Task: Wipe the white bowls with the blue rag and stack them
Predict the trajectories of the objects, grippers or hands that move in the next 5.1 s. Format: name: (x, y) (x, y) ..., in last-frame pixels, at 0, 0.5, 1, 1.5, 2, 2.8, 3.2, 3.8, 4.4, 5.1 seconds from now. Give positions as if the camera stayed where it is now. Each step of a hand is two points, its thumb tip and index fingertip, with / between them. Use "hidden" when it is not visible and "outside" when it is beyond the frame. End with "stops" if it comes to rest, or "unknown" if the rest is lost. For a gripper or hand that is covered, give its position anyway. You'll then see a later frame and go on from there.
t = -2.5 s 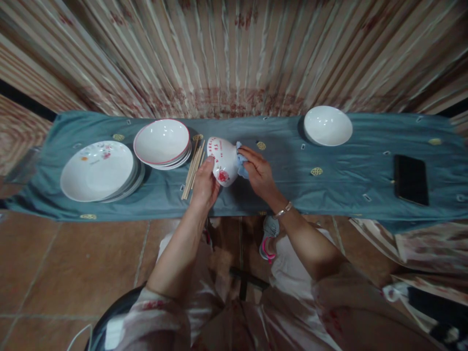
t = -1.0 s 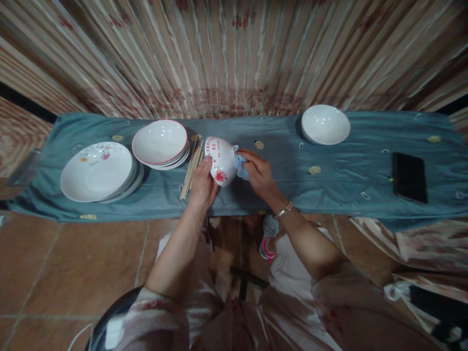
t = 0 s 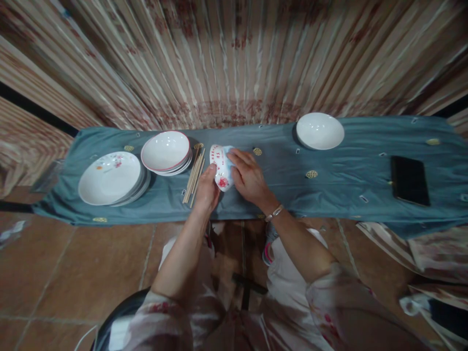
white bowl with red flower pattern: (220, 167) (229, 167) (241, 169) (244, 177) (248, 169) (236, 162) (234, 160) (246, 167) (257, 174) (252, 160)
blue rag: (229, 163) (240, 158) (250, 170) (265, 159) (268, 161) (260, 154) (233, 180) (261, 155) (241, 165) (263, 161)
left hand: (217, 160)/(222, 158) (227, 165)/(231, 166) (239, 171)/(246, 175) (257, 189)/(264, 180) (249, 181)/(238, 160) (230, 165)/(230, 166) (227, 164)/(225, 162) (240, 169)/(235, 161) (249, 170)/(247, 163) (246, 162)/(241, 151)
right hand: (233, 166)/(224, 156) (243, 152)/(236, 160) (248, 162)/(246, 166) (255, 157)/(259, 166) (266, 160)/(267, 168) (267, 152)/(254, 145) (239, 182)/(227, 178) (265, 156)/(258, 146) (249, 160)/(235, 153) (266, 156)/(267, 158)

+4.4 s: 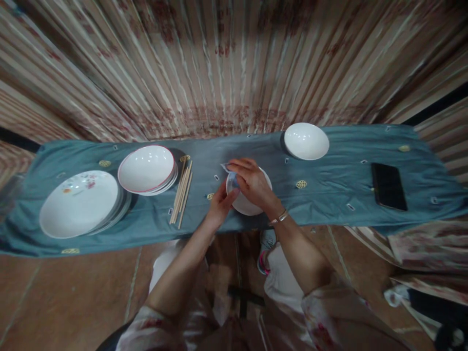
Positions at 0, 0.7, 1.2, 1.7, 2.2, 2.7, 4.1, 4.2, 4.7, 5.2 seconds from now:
white bowl with red flower pattern: (249, 190) (242, 175) (237, 171) (244, 183) (243, 183) (227, 167) (252, 156) (262, 149) (310, 133) (310, 139)
blue rag: (232, 180) (253, 173) (254, 181) (258, 178) (256, 177) (248, 191) (265, 192) (272, 188) (306, 167) (309, 166)
left hand: (241, 188)/(238, 177) (237, 180)/(230, 165) (235, 180)/(219, 161) (229, 183)/(233, 178) (233, 188)/(233, 183) (223, 181)/(218, 172) (241, 171)/(236, 160) (245, 173)/(237, 162) (246, 187)/(240, 175) (242, 186)/(236, 175)
right hand: (239, 175)/(224, 168) (257, 168)/(257, 170) (252, 174)/(254, 179) (258, 171)/(254, 172) (256, 170)/(256, 173) (238, 177)/(242, 190) (267, 171)/(263, 173) (276, 167)/(272, 168) (319, 151)/(317, 148) (322, 150)/(328, 145)

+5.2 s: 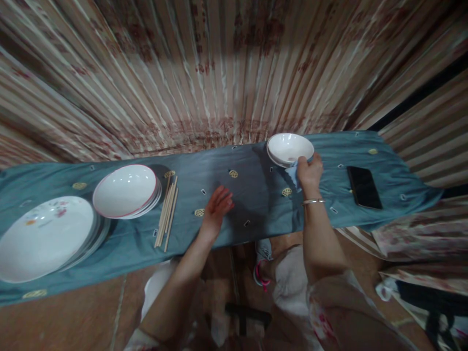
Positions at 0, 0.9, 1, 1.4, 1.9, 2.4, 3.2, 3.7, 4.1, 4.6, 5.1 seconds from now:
blue rag: (292, 174) (293, 174) (294, 175) (296, 177) (225, 196) (181, 204) (178, 206) (217, 211) (228, 204) (219, 189) (217, 198)
white bowl with red rim: (125, 191) (125, 191) (125, 191) (125, 191) (125, 191) (125, 191) (130, 189) (181, 189) (194, 191) (206, 195) (210, 193)
left hand: (230, 200)/(224, 188) (232, 202)/(226, 191) (230, 201)/(224, 191) (220, 203)/(214, 191) (191, 203)/(184, 193) (154, 204)/(163, 201) (142, 210)/(159, 205) (168, 206)/(176, 200) (188, 207)/(187, 200) (202, 209)/(200, 198) (205, 208)/(201, 196)
right hand: (302, 159)/(308, 153) (301, 160)/(302, 160) (300, 162)/(302, 161) (301, 161)/(312, 159) (218, 179)/(218, 184) (162, 185)/(168, 185) (168, 184)/(169, 190) (210, 189)/(211, 193) (222, 186)/(223, 190) (212, 198)/(212, 179) (222, 205)/(212, 202)

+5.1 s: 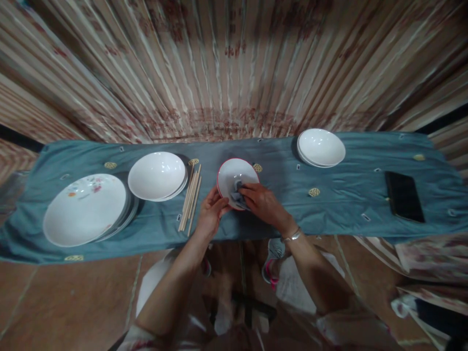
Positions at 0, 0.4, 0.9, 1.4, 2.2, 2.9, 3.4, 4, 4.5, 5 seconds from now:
blue rag: (239, 189) (233, 192) (231, 188) (236, 178) (247, 180) (247, 201) (249, 214) (245, 211) (240, 199) (242, 182)
white bowl with red rim: (238, 183) (243, 185) (246, 187) (248, 190) (243, 189) (244, 189) (243, 188) (244, 187) (246, 188) (247, 191)
left hand: (231, 198)/(226, 185) (234, 200)/(229, 188) (236, 201)/(232, 189) (238, 203)/(236, 194) (236, 203)/(231, 191) (236, 203)/(232, 191) (234, 200)/(232, 189) (235, 199)/(231, 190) (238, 201)/(234, 187) (241, 204)/(235, 188)
right hand: (244, 197)/(234, 193) (238, 200)/(226, 196) (234, 191)/(223, 183) (238, 179)/(233, 172) (254, 182)/(246, 182) (252, 202)/(243, 201) (244, 209)/(236, 209) (236, 203)/(230, 198) (236, 193)/(227, 183) (242, 180)/(235, 168)

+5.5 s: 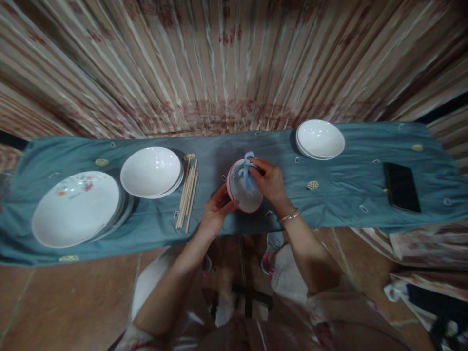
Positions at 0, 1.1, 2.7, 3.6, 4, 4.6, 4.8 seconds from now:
blue rag: (248, 171) (256, 189) (238, 198) (244, 185) (251, 177) stops
left hand: (239, 201)/(233, 184) (238, 199)/(232, 182) (226, 190)/(228, 181) (249, 209)/(236, 181) stops
right hand: (250, 169)/(243, 160) (260, 184)/(251, 182) (229, 196)/(229, 186) (236, 169)/(238, 175) (246, 158)/(248, 168) (254, 166)/(255, 168) (256, 170)/(255, 171)

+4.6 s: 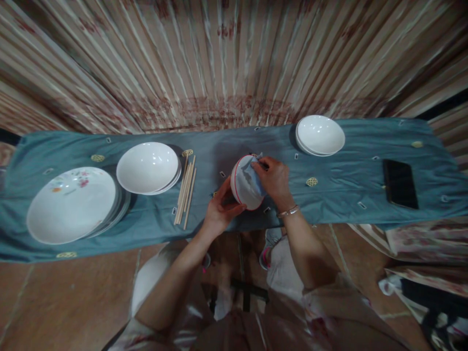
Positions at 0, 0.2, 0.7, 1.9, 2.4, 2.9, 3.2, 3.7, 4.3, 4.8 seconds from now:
blue rag: (252, 173) (253, 173) (253, 187) (242, 194) (238, 176) (243, 177) (243, 184) (238, 187) (236, 168) (249, 168)
right hand: (252, 163)/(253, 165) (255, 167)/(254, 168) (252, 184)/(250, 183) (237, 191)/(231, 184) (237, 175)/(235, 171) (245, 179)/(241, 173) (245, 185)/(240, 180) (237, 189)/(231, 183) (241, 175)/(229, 162) (254, 168)/(251, 158)

